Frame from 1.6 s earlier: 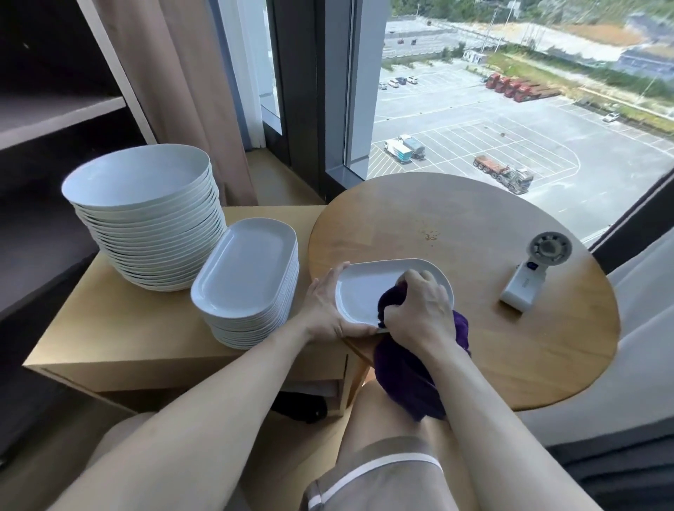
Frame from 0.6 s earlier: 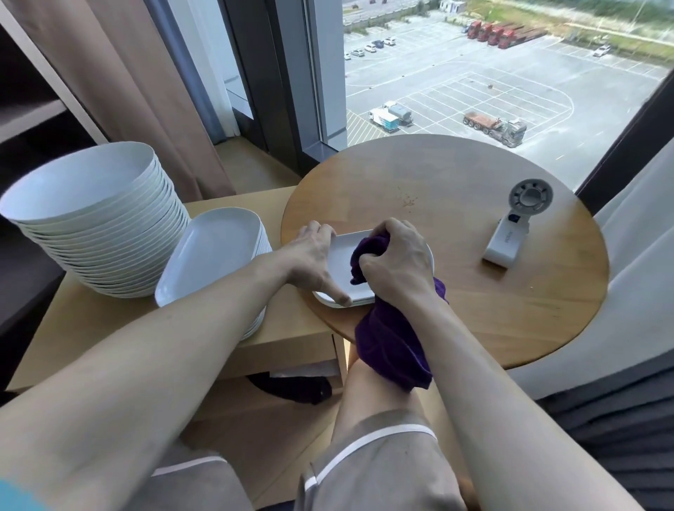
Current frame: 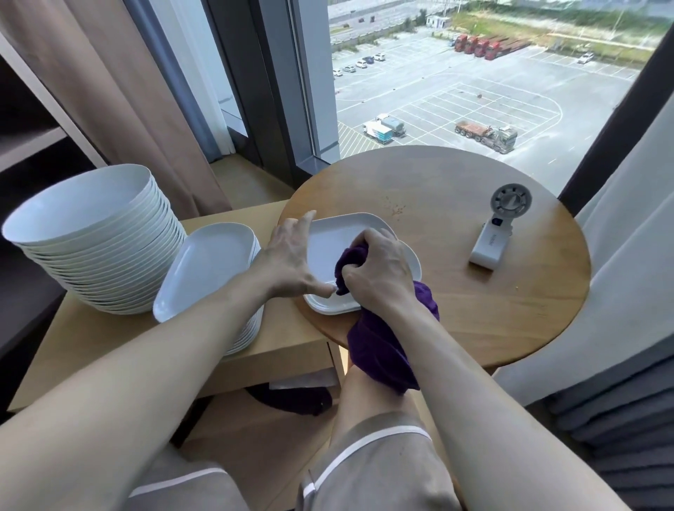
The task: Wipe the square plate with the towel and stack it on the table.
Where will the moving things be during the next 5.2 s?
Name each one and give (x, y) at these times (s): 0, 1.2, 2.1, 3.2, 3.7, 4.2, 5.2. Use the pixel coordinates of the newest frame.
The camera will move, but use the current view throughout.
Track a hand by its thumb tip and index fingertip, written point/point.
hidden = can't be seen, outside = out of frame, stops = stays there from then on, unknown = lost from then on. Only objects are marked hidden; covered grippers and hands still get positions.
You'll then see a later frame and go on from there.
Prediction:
purple towel: (383, 339) (387, 332) (390, 346) (396, 348) (375, 348) (391, 339) (392, 331)
white oblong plate: (345, 249) (206, 270) stops
left hand: (335, 290)/(314, 214) (234, 290)/(164, 289) (348, 328)/(314, 258) (347, 317)/(314, 261) (342, 323)/(315, 258) (348, 323)/(315, 263) (357, 327)/(330, 244)
right hand: (354, 268)/(354, 256) (380, 255)/(380, 242) (369, 286)/(355, 271) (393, 293)/(372, 294) (320, 292)/(308, 284) (379, 268)/(384, 256) (403, 256)/(390, 246)

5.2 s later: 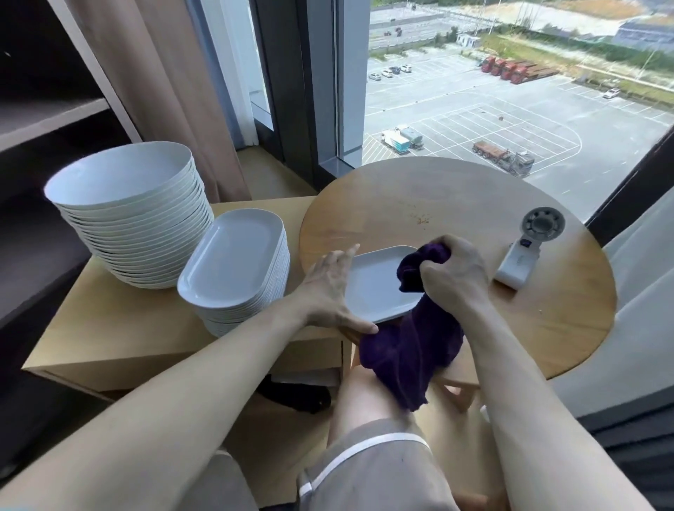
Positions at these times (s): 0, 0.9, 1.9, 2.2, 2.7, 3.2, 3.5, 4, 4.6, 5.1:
purple towel: (413, 337) (416, 331) (410, 337) (412, 335) (411, 335) (407, 334) (409, 336) (407, 340) (394, 348) (416, 351)
white oblong plate: (383, 283) (379, 288) (378, 281) (377, 278) (343, 233) (236, 257) (228, 255) stops
left hand: (376, 330)/(357, 244) (367, 295)/(353, 232) (375, 327)/(365, 249) (371, 322)/(366, 241) (346, 279)/(320, 198) (271, 285)/(196, 240) (300, 278)/(241, 226) (371, 317)/(322, 257) (371, 316)/(338, 262) (369, 316)/(328, 258)
right hand: (432, 264)/(421, 253) (436, 249)/(430, 232) (426, 257)/(417, 244) (425, 257)/(417, 244) (423, 255)/(415, 240) (412, 263)/(400, 247) (412, 267)/(403, 245) (418, 270)/(421, 248) (338, 277)/(331, 267) (407, 281)/(396, 281)

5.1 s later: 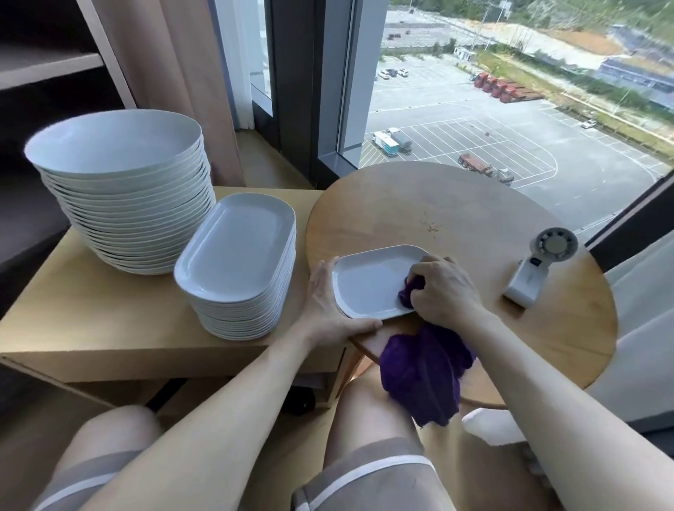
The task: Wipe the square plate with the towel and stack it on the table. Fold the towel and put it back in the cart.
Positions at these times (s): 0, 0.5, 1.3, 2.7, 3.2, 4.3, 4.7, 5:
purple towel: (423, 363) (410, 355) (426, 356) (358, 322) (335, 332) (266, 324) (254, 369) (217, 338)
white oblong plate: (385, 281) (392, 280) (401, 279) (244, 245) (234, 237) stops
left hand: (378, 323)/(338, 258) (387, 320)/(351, 254) (399, 320)/(389, 238) (287, 243)/(235, 203) (337, 298)/(335, 298) (217, 271)/(217, 249) (220, 205)/(248, 220) (99, 164)/(114, 175)
right hand: (418, 290)/(407, 289) (365, 276)/(353, 271) (424, 278)/(412, 266) (367, 236)/(361, 215) (356, 237)/(335, 224) (278, 230)/(266, 214) (177, 242)/(201, 243) (344, 174)/(337, 125)

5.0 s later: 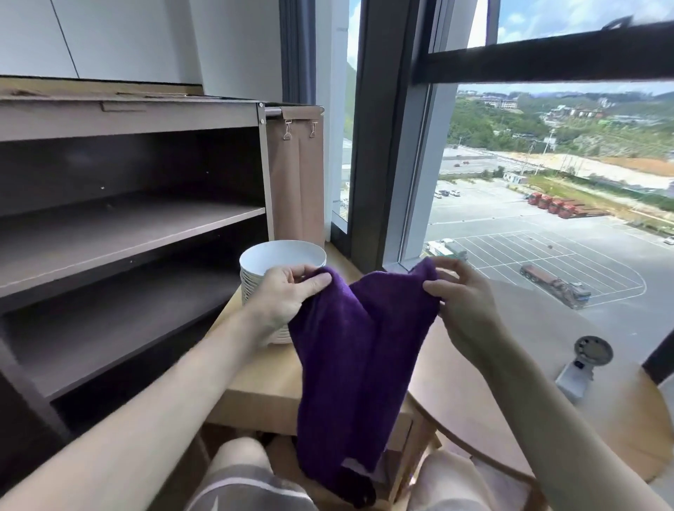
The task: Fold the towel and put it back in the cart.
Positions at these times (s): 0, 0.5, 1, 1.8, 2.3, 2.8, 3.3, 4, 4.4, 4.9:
purple towel: (360, 363) (353, 266) (347, 246) (352, 73) (305, 46) (281, 34) (239, 14) (226, 44) outside (224, 84)
left hand: (327, 279)/(332, 284) (279, 198)/(283, 197) (288, 206)/(296, 191) (262, 27)/(250, 33) (222, 14)/(224, 9) outside/(226, 4) outside/(254, 10) outside/(210, 6) outside (196, 81)/(201, 83)
right hand: (425, 288)/(422, 266) (459, 225)/(461, 214) (429, 196)/(421, 195) (456, 52)/(442, 45) (400, 32)/(404, 31) (369, 13)/(364, 11) outside/(251, 10) (267, 47)/(262, 53) outside (227, 64)/(219, 69)

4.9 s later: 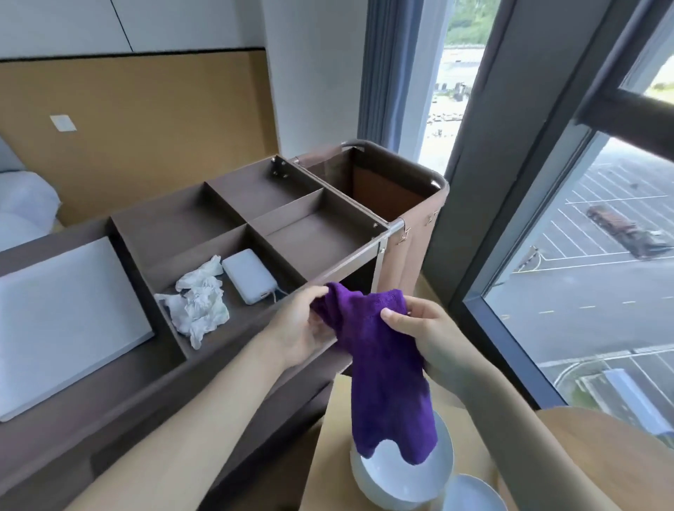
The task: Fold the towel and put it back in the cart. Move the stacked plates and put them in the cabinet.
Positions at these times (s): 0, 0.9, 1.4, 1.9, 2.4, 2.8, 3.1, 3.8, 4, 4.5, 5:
purple towel: (385, 369) (336, 197) (328, 247) (312, 240) stops
stack of white oblong plates: (471, 497) (471, 497) (471, 497) (471, 497) (471, 497) (471, 497) outside outside outside outside outside
left hand: (330, 294)/(337, 301) (285, 158)/(278, 157) (314, 260)/(308, 257) (394, 370)/(401, 367) outside outside outside outside outside outside outside
right hand: (384, 315)/(370, 314) (325, 155)/(320, 145) (343, 243)/(340, 250) (442, 373)/(429, 368) outside (479, 484)/(478, 460) (464, 492)/(461, 486) (474, 509)/(469, 500) outside/(468, 510) outside outside

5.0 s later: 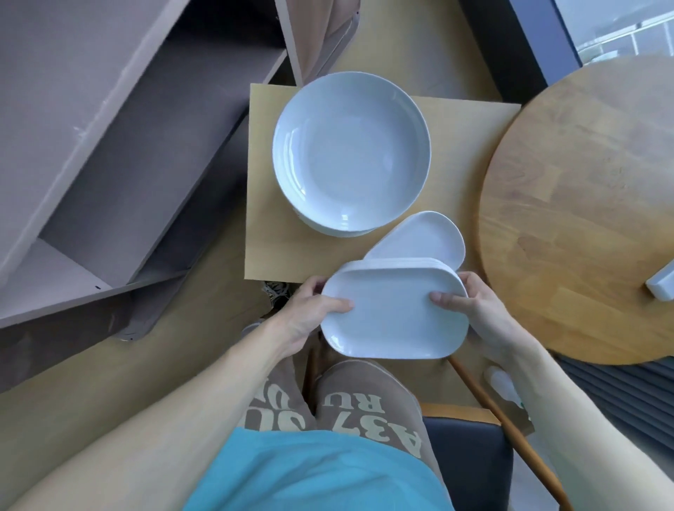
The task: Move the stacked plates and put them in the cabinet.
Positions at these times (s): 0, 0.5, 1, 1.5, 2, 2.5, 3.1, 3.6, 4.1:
stack of white oblong plates: (395, 310) (161, 230) outside outside outside stops
stack of white oblong plates: (419, 249) (419, 249) (419, 249) (419, 249) (419, 249) (407, 255) (345, 309) (102, 200) (4, 41)
left hand: (351, 305)/(339, 284) (76, 193)/(51, 184) outside outside (253, 223)/(270, 216) (380, 279)/(361, 276) (298, 299)/(294, 279) (5, 159)/outside outside
right hand: (429, 299)/(440, 282) (203, 216)/(236, 219) outside/(154, 43) outside (354, 143)/(339, 131) (436, 234)/(439, 208) (382, 310)/(397, 297) (179, 231)/(212, 208) (75, 84)/(94, 92)

